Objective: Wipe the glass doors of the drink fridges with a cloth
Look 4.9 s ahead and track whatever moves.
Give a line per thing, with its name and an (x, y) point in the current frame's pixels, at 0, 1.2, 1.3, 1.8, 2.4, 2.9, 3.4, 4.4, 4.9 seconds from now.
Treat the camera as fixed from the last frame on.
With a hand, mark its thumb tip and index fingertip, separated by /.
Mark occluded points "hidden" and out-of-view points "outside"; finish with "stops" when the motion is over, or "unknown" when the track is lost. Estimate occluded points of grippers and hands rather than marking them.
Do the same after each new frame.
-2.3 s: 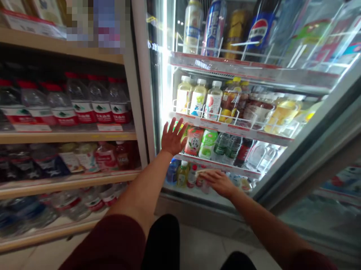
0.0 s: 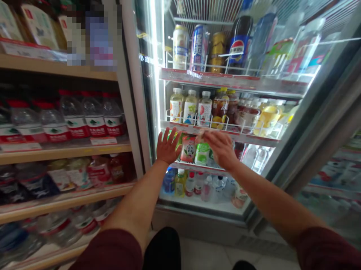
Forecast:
small beige patterned cloth: (202, 135) (202, 60) (192, 88) (216, 102) (186, 141) (163, 159) (185, 150) (186, 55) (207, 95)
left hand: (180, 145)/(181, 132) (179, 145)/(181, 132) (180, 145)/(181, 132) (180, 145)/(181, 133) (184, 104)/(188, 86) (183, 104)/(187, 86) (184, 104)/(187, 87) (183, 120)/(183, 102) (184, 120)/(184, 102)
right hand: (215, 140)/(205, 132) (208, 84)/(197, 66) (201, 102)/(189, 89) (221, 114)/(210, 106) (192, 151)/(183, 145) (169, 166)/(162, 166) (191, 157)/(183, 152) (196, 76)/(181, 61) (220, 99)/(211, 87)

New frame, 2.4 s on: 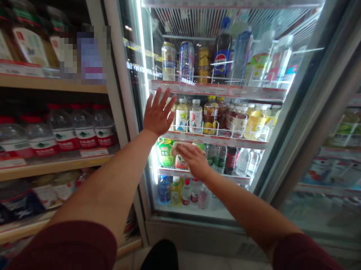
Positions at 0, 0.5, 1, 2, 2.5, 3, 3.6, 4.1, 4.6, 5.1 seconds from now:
small beige patterned cloth: (178, 149) (156, 168) (178, 157) (173, 70) (195, 104) (201, 135) (203, 167) (194, 181) (181, 182) (189, 191)
left hand: (173, 113)/(176, 96) (173, 113)/(176, 96) (174, 113)/(176, 97) (174, 128)/(173, 111) stops
right hand: (184, 158)/(176, 153) (162, 175)/(156, 175) (184, 164)/(176, 160) (183, 87)/(169, 74) (207, 107)/(199, 97) (213, 141)/(201, 135) (214, 170)/(201, 169) (204, 182)/(191, 184) (186, 186)/(175, 185) (192, 196)/(184, 195)

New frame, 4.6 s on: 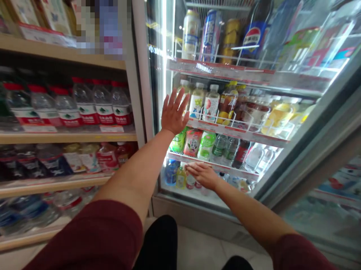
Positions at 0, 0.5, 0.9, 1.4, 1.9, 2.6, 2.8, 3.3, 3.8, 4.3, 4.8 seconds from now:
small beige patterned cloth: (188, 167) (195, 176) (220, 147) (234, 145) (224, 135) (228, 84) (224, 79) (203, 46) (188, 53) (185, 74) (188, 90)
right hand: (193, 172)/(183, 169) (198, 181)/(190, 179) (227, 158)/(220, 150) (242, 155)/(236, 147) (239, 139)/(229, 130) (236, 98)/(228, 82) (234, 93)/(226, 75) (211, 58)/(205, 42) (198, 63)/(189, 55) (195, 84)/(183, 69) (245, 88)/(255, 59)

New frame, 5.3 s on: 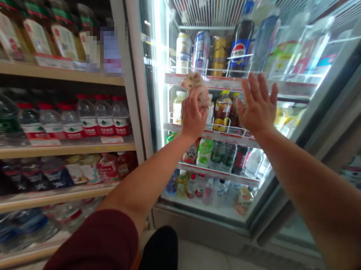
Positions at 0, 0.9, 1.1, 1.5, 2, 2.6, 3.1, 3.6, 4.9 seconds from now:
small beige patterned cloth: (197, 89) (212, 71) (227, 109) (227, 86) (229, 78) (196, 43) (182, 62) (173, 77) (194, 144)
left hand: (202, 108)/(202, 94) (215, 97)/(221, 79) (218, 124)/(233, 118) (222, 104)/(234, 91) (222, 96)/(235, 82) (208, 75)/(209, 50) (193, 87)/(194, 66) (187, 99)/(185, 80) (189, 156)/(198, 151)

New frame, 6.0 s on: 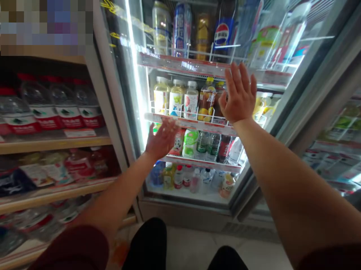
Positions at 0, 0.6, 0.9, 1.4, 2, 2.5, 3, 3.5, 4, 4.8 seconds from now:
small beige patterned cloth: (170, 124) (147, 118) (172, 158) (194, 134) (209, 140) (195, 127) (174, 119) (146, 105) (136, 94) (164, 136)
left hand: (172, 139)/(179, 127) (156, 134)/(156, 120) (172, 165)/(178, 156) (195, 150)/(200, 137) (202, 145)/(214, 134) (196, 140)/(203, 126) (179, 135)/(181, 120) (158, 124)/(153, 106) (148, 114)/(144, 95) (159, 147)/(169, 140)

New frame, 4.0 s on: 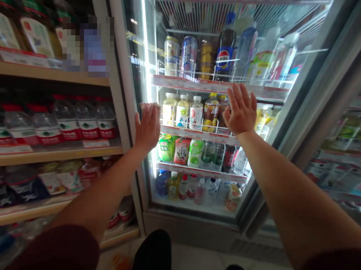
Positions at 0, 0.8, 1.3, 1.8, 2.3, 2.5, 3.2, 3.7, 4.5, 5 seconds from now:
small beige patterned cloth: (149, 108) (172, 146) (182, 155) (208, 165) (228, 176) (225, 129) (196, 130) (178, 118) (178, 154) (178, 143)
left hand: (159, 125)/(156, 109) (167, 156)/(177, 149) (177, 161)/(188, 155) (198, 169)/(211, 165) (219, 180)/(230, 179) (216, 148)/(229, 140) (195, 146)/(204, 134) (183, 135)/(187, 123) (170, 163)/(182, 159) (176, 153)/(184, 146)
right hand: (228, 108)/(226, 88) (228, 108)/(226, 87) (228, 108)/(226, 87) (228, 108)/(226, 87) (229, 108)/(226, 86) (229, 108)/(226, 87) (229, 108)/(226, 87) (229, 108)/(227, 87) (228, 108)/(226, 88) (221, 119)/(227, 100)

